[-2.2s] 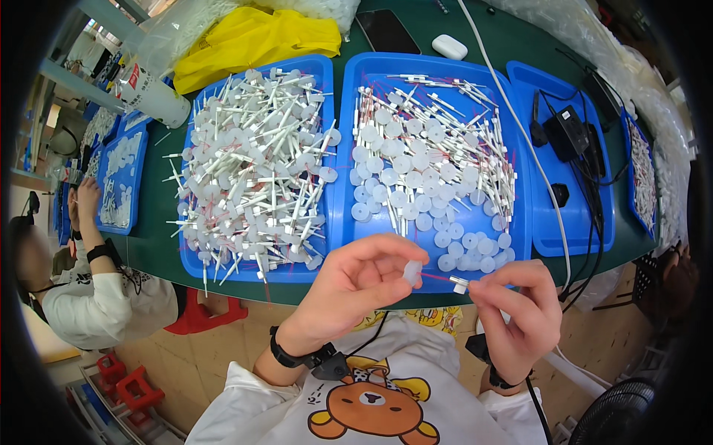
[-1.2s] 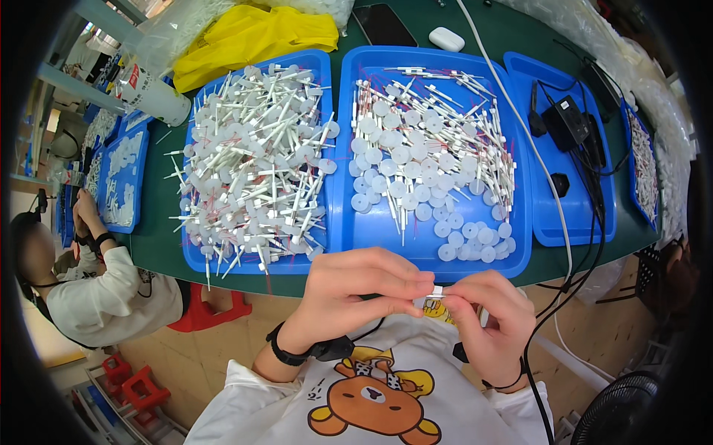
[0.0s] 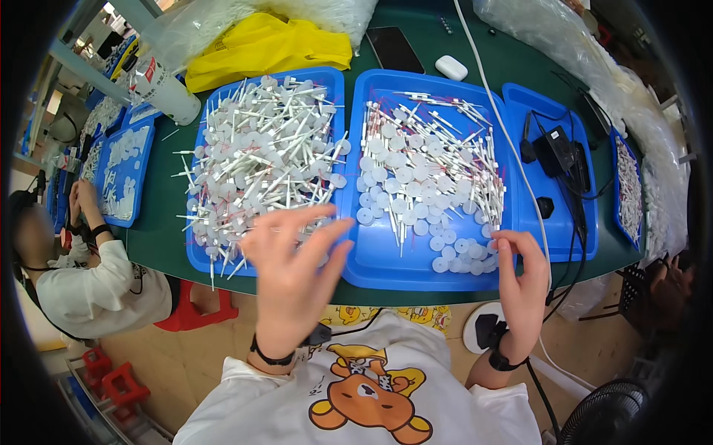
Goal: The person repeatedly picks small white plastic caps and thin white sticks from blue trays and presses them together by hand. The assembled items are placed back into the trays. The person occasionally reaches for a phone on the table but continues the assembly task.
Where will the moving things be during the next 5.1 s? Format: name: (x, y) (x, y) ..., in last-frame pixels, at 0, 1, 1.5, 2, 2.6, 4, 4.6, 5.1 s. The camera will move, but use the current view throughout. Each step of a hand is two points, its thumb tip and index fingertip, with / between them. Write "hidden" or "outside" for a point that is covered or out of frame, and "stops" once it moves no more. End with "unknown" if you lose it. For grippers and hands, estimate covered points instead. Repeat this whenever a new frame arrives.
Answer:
round white plastic cap: hidden (409, 220) (416, 278) (420, 277) (427, 282) (409, 339) (289, 241) hidden
thin white stick with red wire: hidden (493, 208) (440, 282) (524, 288) (503, 305) (421, 331) (302, 231) hidden
left hand: (338, 247)/(342, 223) (408, 236)/(408, 215) (419, 298)/(423, 257) (416, 305)/(422, 260) (423, 310)/(427, 266) (403, 343)/(414, 318) (308, 254)/(288, 228) (369, 263)/(370, 233)
right hand: (501, 244)/(497, 237) (487, 227)/(490, 220) (452, 301)/(447, 277) (493, 294)/(504, 275) (478, 308)/(487, 287) (420, 334)/(413, 330) (441, 291)/(438, 270) (485, 257)/(486, 252)

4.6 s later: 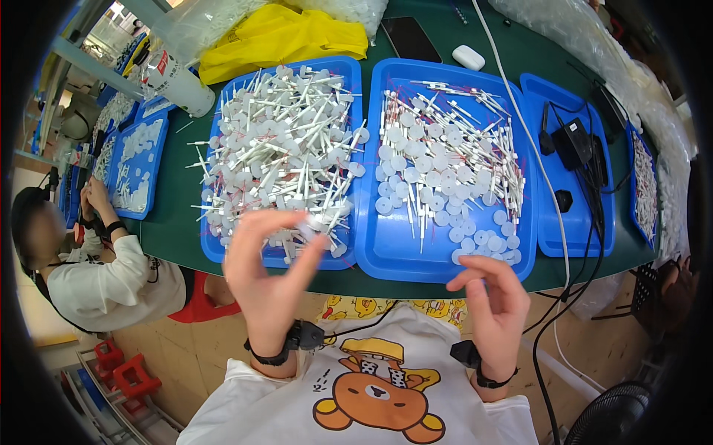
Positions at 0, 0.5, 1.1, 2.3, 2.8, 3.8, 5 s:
round white plastic cap: hidden hidden hidden (451, 261) (451, 264) (443, 293) hidden
thin white stick with red wire: hidden hidden hidden (540, 288) (511, 296) (459, 291) hidden
left hand: (325, 245)/(305, 218) (387, 254)/(389, 224) (436, 241)/(446, 216) (438, 272)/(454, 239) (438, 280)/(455, 247) (426, 301)/(448, 278) (257, 184)/(239, 165)
right hand: (460, 284)/(457, 262) (503, 250)/(505, 245) (504, 231)/(509, 221) (500, 283)/(525, 270) (470, 292)/(495, 278) (449, 298)/(463, 288) (449, 286)/(448, 269)

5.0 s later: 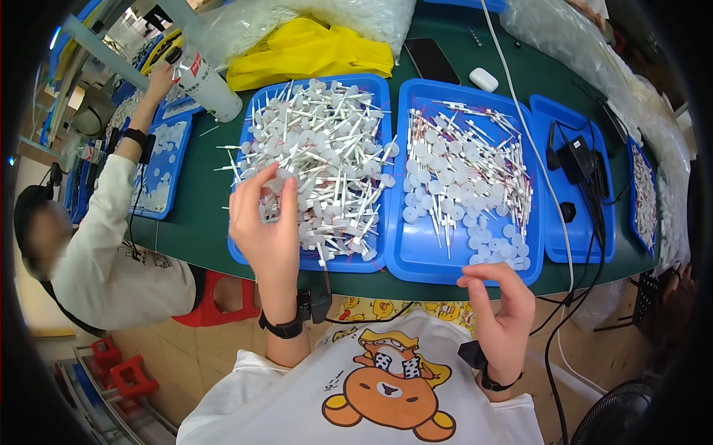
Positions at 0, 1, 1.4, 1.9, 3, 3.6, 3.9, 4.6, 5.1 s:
round white plastic cap: hidden hidden hidden (468, 267) (469, 288) (456, 295) (402, 260) hidden hidden
thin white stick with red wire: hidden hidden (532, 237) (509, 290) (487, 293) (465, 298) (427, 253) hidden hidden
left hand: (294, 187)/(279, 168) (462, 257)/(471, 238) (465, 259)/(475, 241) (466, 284)/(477, 252) (464, 310)/(480, 278) (452, 309)/(466, 281) (405, 273)/(402, 244) (464, 269)/(466, 252) (472, 270)/(477, 251)
right hand: (470, 285)/(470, 270) (512, 218)/(519, 217) (530, 247)/(535, 243) (509, 298)/(515, 279) (485, 304)/(498, 285) (467, 301)/(465, 296) (470, 278)/(490, 235) (524, 240)/(524, 218) (520, 221)/(529, 220)

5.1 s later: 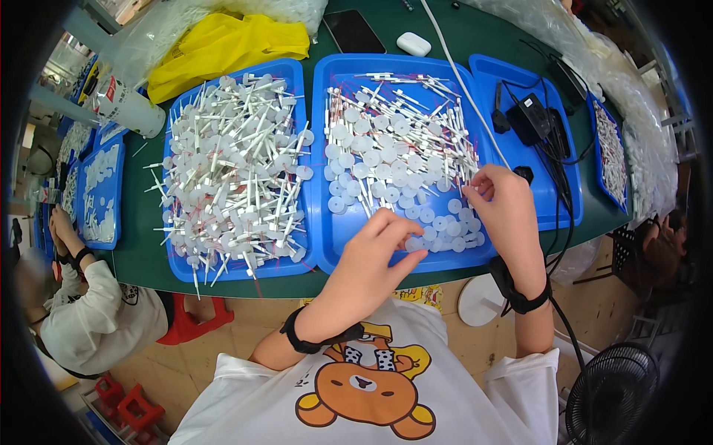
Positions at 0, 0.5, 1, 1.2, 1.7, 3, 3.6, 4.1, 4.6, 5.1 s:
round white plastic cap: (413, 244) (390, 244) (388, 248) (384, 247) (378, 240) (405, 288) (384, 298) hidden hidden hidden
thin white stick with red wire: (463, 187) (486, 232) (452, 267) (449, 264) (448, 268) (424, 298) (399, 298) hidden hidden hidden
left hand: (417, 254)/(418, 233) (385, 258)/(389, 230) (374, 253)/(384, 226) (370, 253)/(381, 227) (360, 238)/(374, 225) (403, 316)/(408, 280) (379, 302)/(380, 278) (236, 207)/(220, 192) (397, 241)/(401, 226) (427, 241)/(422, 224)
right hand: (468, 192)/(478, 190) (491, 241)/(493, 223) (451, 279)/(449, 255) (452, 275)/(448, 251) (449, 278)/(445, 257) (425, 306)/(434, 291) (408, 301)/(402, 281) (455, 262)/(455, 244) (479, 231)/(473, 221) (456, 215)/(450, 205)

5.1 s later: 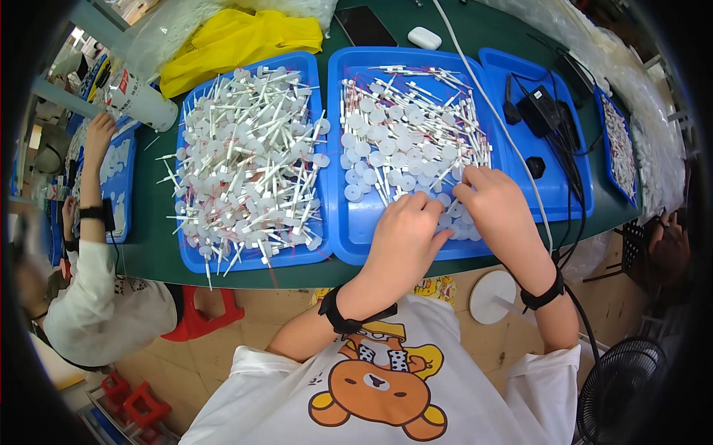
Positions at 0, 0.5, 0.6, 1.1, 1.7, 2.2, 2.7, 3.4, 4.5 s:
round white plastic cap: hidden (445, 225) (445, 229) (440, 246) (438, 256) (433, 284) (424, 288) (400, 278) hidden
thin white stick with red wire: hidden (513, 234) (528, 243) (516, 264) (460, 262) (448, 288) (439, 291) (420, 283) hidden
left hand: (442, 232)/(438, 215) (444, 238)/(448, 216) (444, 241)/(449, 213) (443, 272)/(449, 228) (440, 282)/(449, 232) (427, 302)/(437, 268) (419, 309)/(425, 276) (399, 295)/(399, 264) (370, 260)/(378, 248)
right hand: (470, 205)/(465, 196) (490, 237)/(497, 222) (503, 243)/(515, 226) (485, 262)/(503, 248) (456, 276)/(470, 259) (451, 293)/(453, 275) (448, 298)/(435, 286) (430, 294)/(432, 273) unknown

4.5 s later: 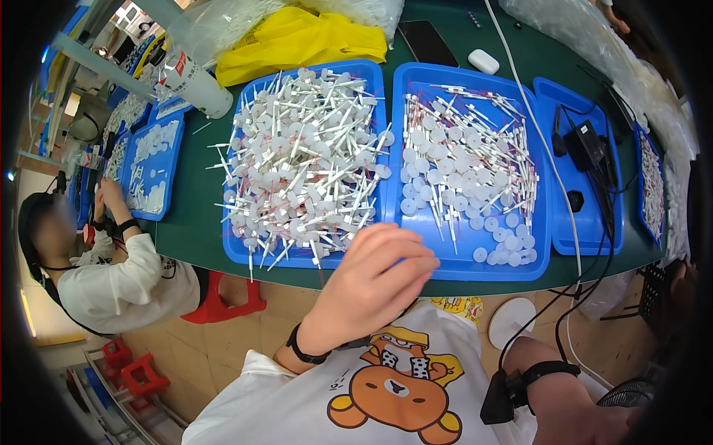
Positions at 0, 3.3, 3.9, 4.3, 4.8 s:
round white plastic cap: hidden hidden (457, 231) (444, 226) (446, 245)
thin white stick with red wire: hidden hidden hidden (504, 233) (482, 268)
left hand: (418, 273)/(429, 262) (470, 242)/(477, 223) (455, 245)/(458, 224) (443, 242)/(443, 214) (434, 252)/(448, 229)

